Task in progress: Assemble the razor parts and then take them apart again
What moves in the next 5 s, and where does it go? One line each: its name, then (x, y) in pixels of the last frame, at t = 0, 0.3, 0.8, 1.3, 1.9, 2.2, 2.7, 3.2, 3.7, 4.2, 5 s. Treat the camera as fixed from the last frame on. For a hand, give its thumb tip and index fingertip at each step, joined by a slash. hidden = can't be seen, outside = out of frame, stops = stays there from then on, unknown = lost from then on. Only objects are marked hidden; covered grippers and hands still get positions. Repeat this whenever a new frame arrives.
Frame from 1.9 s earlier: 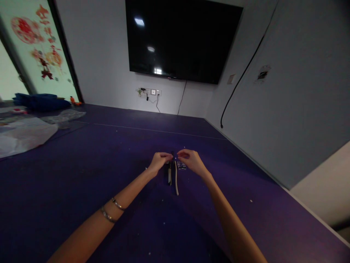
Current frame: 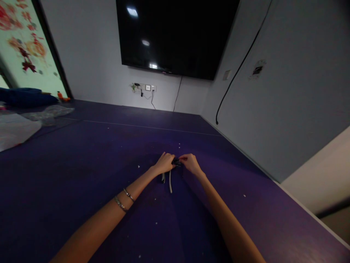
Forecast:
black and silver razor handle: (163, 178) (163, 178) (163, 178) (163, 178) (163, 178) (163, 178) (163, 178) (161, 162) (162, 163) (164, 162) (174, 164)
left hand: (175, 166)/(176, 160) (175, 166)/(176, 161) (175, 165)/(176, 161) (175, 165)/(176, 161) (175, 165)/(176, 162) (175, 166)/(177, 162) (175, 159)/(174, 155) (170, 173)/(164, 172) (166, 175)/(162, 177) (167, 169)/(163, 174) (176, 172)/(170, 175)

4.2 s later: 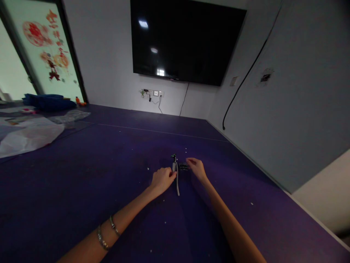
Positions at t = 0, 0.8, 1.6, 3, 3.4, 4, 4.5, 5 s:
black and silver razor handle: (174, 165) (183, 167) (227, 179) stops
long curved white handle: (178, 179) (178, 179) (179, 177) (198, 178) (234, 177) (234, 181) (235, 181) (238, 181)
bunch of razor blade cartridges: (184, 168) (184, 168) (184, 168) (184, 168) (183, 165) (183, 165) (183, 166) (197, 173)
left hand: (176, 172)/(171, 177) (184, 175)/(178, 178) (180, 179)/(176, 181) (196, 179)/(190, 182) (183, 167)/(181, 163) (181, 167)/(182, 160) (181, 169)/(183, 161) (194, 179)/(198, 167)
right hand: (187, 160)/(185, 160) (185, 166)/(185, 164) (226, 178)/(224, 179) (195, 171)/(195, 168) (228, 171)/(226, 170) (232, 177)/(230, 178) (231, 174)/(228, 174) (201, 183)/(198, 168)

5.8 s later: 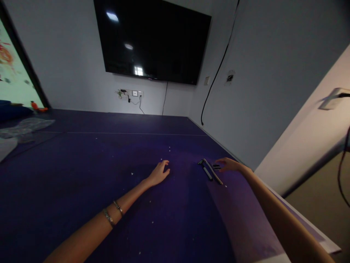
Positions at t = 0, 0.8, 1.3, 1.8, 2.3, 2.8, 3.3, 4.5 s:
left hand: (169, 170)/(169, 163) (166, 171)/(166, 164) (162, 170)/(163, 164) (160, 170)/(161, 165) (133, 171)/(135, 166) (132, 174)/(133, 169) stops

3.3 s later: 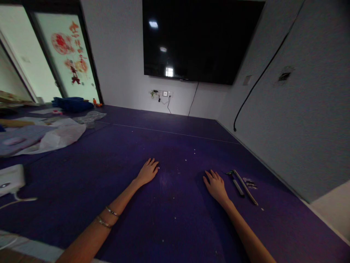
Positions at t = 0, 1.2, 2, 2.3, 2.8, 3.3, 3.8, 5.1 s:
black and silver razor handle: (237, 185) hidden (236, 182) (235, 180) (214, 170) (202, 170) (177, 167) (170, 164)
left hand: (158, 168)/(158, 163) (158, 168)/(159, 162) (157, 167)/(158, 162) (158, 165)/(159, 161) (203, 172)/(203, 177) (207, 170)/(201, 178) (178, 165)/(175, 168) (172, 169)/(168, 172)
right hand: (204, 178)/(206, 172) (220, 174)/(217, 169) (242, 190)/(238, 191) (241, 190)/(236, 189) (219, 178)/(215, 178) (209, 183)/(203, 178) (223, 191)/(219, 193) (247, 192)/(251, 199)

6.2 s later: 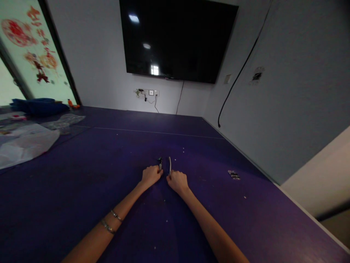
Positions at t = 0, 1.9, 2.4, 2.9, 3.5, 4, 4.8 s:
bunch of razor blade cartridges: (234, 175) hidden (207, 164) (183, 166) stops
left hand: (162, 170)/(159, 173) (157, 164)/(154, 171) (156, 164)/(155, 172) (156, 165)/(155, 172) (157, 165)/(156, 172) (157, 165)/(156, 172) (148, 164)/(147, 159)

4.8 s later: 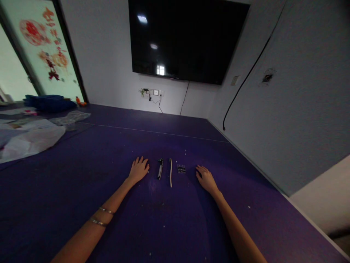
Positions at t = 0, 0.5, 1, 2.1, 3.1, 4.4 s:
left hand: (148, 165)/(148, 160) (148, 165)/(148, 160) (161, 164)/(157, 165) (156, 161)/(158, 164) (158, 163)/(158, 169) (160, 159)/(161, 166)

